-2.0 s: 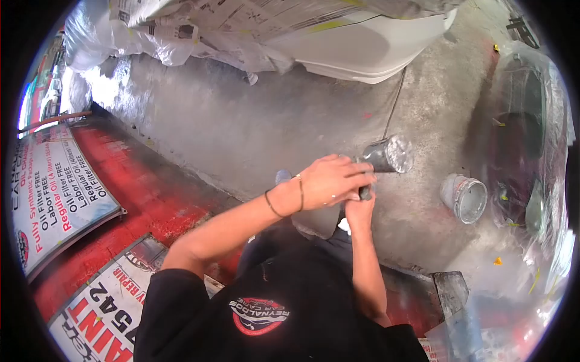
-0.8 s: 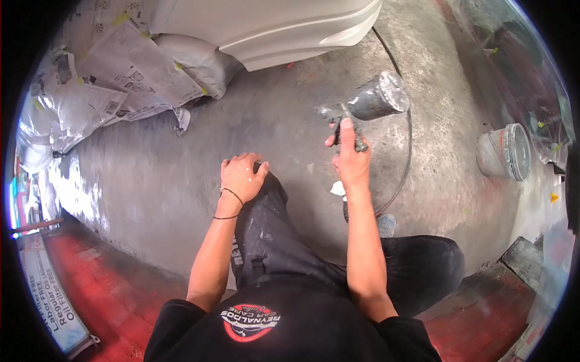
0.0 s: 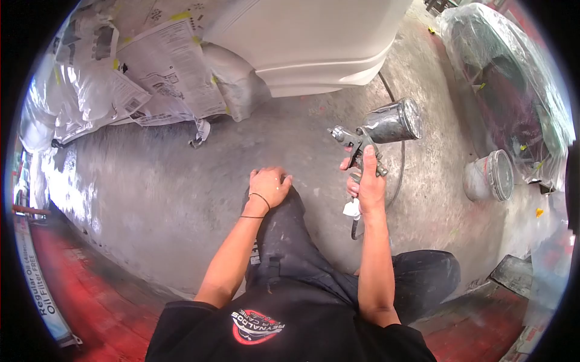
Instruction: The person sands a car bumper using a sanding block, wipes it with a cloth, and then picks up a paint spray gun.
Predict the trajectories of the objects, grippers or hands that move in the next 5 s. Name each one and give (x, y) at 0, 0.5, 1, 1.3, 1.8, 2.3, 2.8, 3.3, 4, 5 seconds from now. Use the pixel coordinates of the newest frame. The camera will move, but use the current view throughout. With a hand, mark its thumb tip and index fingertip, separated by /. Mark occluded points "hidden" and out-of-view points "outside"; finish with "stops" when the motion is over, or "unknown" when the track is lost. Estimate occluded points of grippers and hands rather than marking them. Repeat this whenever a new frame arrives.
metal paint spray gun with cup and air hose: (375, 134) (355, 108) (410, 120) (332, 126) (377, 129) (389, 110) (488, 109) (317, 38) hidden hidden
left hand: (289, 179)/(283, 177) (282, 178)/(277, 178) (324, 181)/(337, 181) (312, 209)/(320, 198) (347, 207)/(354, 199) (292, 206)/(292, 199) (282, 204)/(282, 199) (304, 208)/(303, 205) (303, 241)/(302, 244) (402, 350)/(404, 351)
right hand: (370, 145)/(350, 153) (352, 120)/(331, 131) (397, 125)/(373, 127) (309, 150)/(293, 156) (355, 150)/(339, 153) (372, 121)/(352, 127) (474, 102)/(442, 103) (294, 60)/(286, 88) unknown

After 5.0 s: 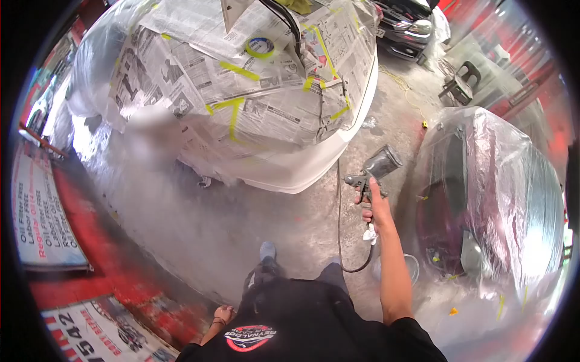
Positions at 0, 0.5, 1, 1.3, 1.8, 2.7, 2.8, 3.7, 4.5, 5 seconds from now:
metal paint spray gun with cup and air hose: (373, 174) (403, 168) (383, 190) (400, 191) (359, 203) (356, 208) (364, 203) (357, 211) (344, 219) (355, 201)
left hand: (232, 306)/(235, 309) (300, 355)/(297, 356) (315, 303)/(304, 297) (312, 296)/(300, 288) (311, 291)/(303, 288) (308, 293)/(302, 290) (308, 293)/(302, 291) (283, 254)/(280, 251) (294, 241)/(292, 238) (282, 247)/(279, 243)
right hand: (374, 177)/(361, 190) (394, 169)/(384, 178) (379, 199)/(370, 207) (397, 191)/(386, 195) (356, 211)/(348, 217) (354, 215)/(343, 220) (362, 209)/(352, 211) (354, 216)/(346, 218) (343, 223)/(337, 227) (347, 200)/(343, 202)

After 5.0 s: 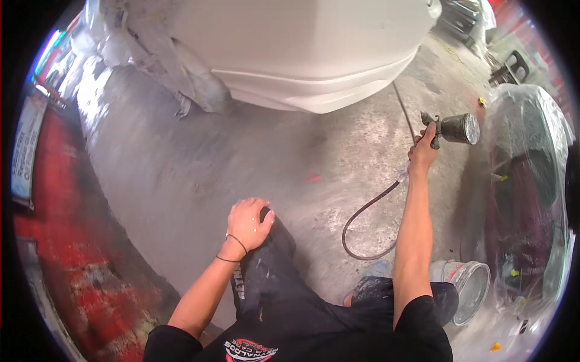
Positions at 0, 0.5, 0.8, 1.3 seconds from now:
metal paint spray gun with cup and air hose: (446, 129) (322, 147) (366, 160) (427, 135)
left hand: (270, 214)/(266, 206) (262, 211)/(257, 204) (252, 213)/(248, 205) (279, 217)/(276, 206)
right hand: (431, 123)/(419, 132) (305, 163)/(299, 168) (349, 163)/(339, 167) (416, 134)/(404, 139)

